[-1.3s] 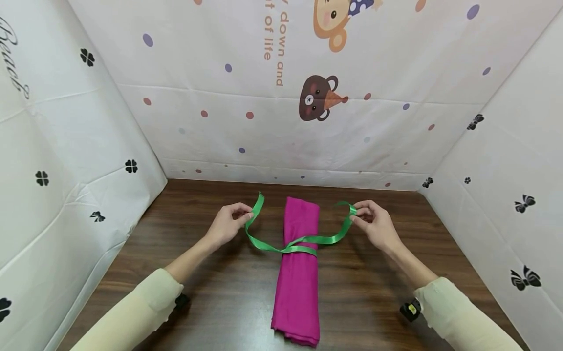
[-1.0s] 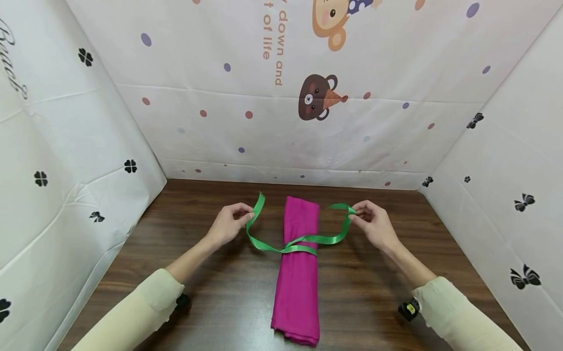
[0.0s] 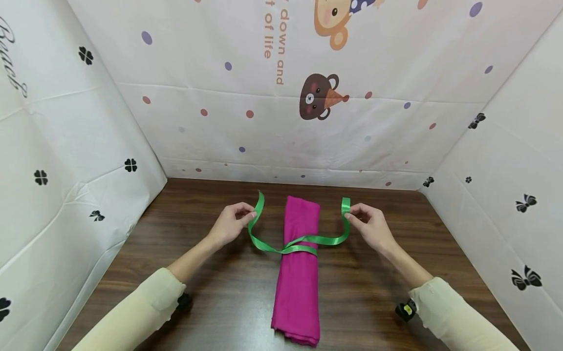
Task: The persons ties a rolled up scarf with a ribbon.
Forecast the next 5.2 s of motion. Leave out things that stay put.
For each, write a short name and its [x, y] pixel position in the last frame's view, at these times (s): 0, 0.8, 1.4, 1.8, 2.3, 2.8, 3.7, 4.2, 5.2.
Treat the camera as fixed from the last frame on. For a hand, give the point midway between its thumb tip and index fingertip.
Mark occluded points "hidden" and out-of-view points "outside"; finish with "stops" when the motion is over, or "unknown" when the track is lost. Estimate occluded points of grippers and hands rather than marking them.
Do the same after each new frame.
left hand: [257, 215] [257, 218] [262, 214] [269, 210] [279, 208] [282, 207] [288, 206] [293, 204] [299, 209]
right hand: [350, 217] [346, 218] [343, 217] [336, 216] [328, 214] [322, 213] [315, 211] [310, 208] [303, 211]

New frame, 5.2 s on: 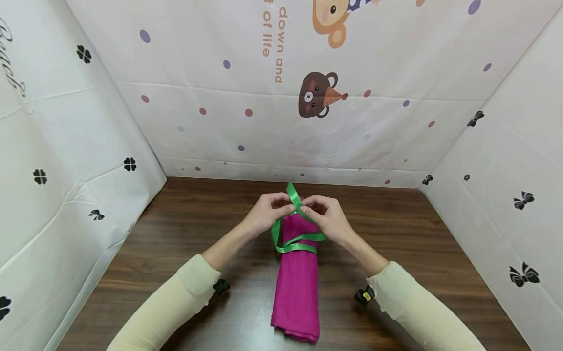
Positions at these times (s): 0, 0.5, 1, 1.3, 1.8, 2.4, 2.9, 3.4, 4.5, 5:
left hand: [298, 207] [299, 208] [299, 202] stops

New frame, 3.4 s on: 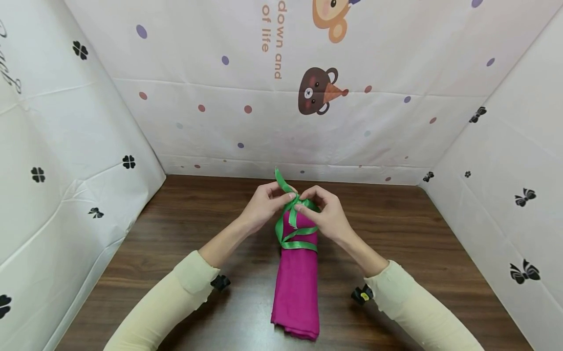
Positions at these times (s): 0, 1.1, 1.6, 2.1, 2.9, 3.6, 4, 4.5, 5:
left hand: [297, 195] [297, 198] [295, 197] [294, 199] [294, 203] [287, 201] [282, 200] [279, 200] [276, 200]
right hand: [301, 204] [300, 202] [303, 201] [311, 197] [309, 200] [315, 204] [319, 205] [321, 205] [325, 205]

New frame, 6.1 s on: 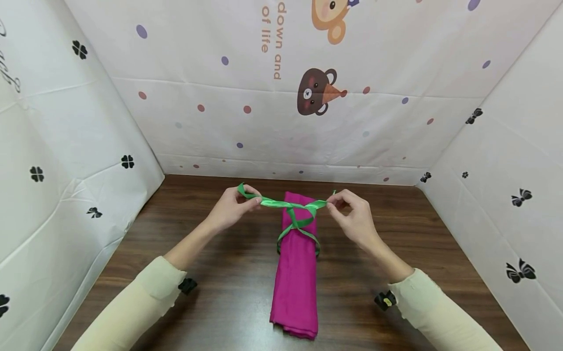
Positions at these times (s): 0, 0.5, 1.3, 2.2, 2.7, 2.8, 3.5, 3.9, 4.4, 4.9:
left hand: [261, 201] [255, 200] [248, 199] [238, 197] [231, 198] [230, 199] [224, 199] [220, 199] [220, 200] [218, 206]
right hand: [331, 204] [336, 204] [342, 202] [346, 202] [348, 203] [348, 203] [354, 205] [359, 206] [364, 208] [370, 213]

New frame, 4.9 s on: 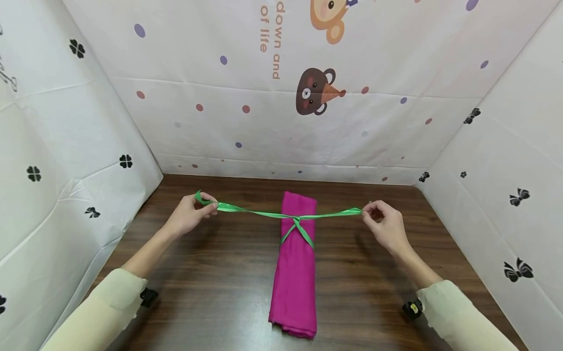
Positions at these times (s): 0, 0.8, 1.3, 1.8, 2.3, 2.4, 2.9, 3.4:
left hand: [216, 206] [210, 216] [207, 222] [204, 226] [209, 229] stops
right hand: [369, 213] [373, 220] [375, 224] [376, 227] [369, 230] [368, 231] stops

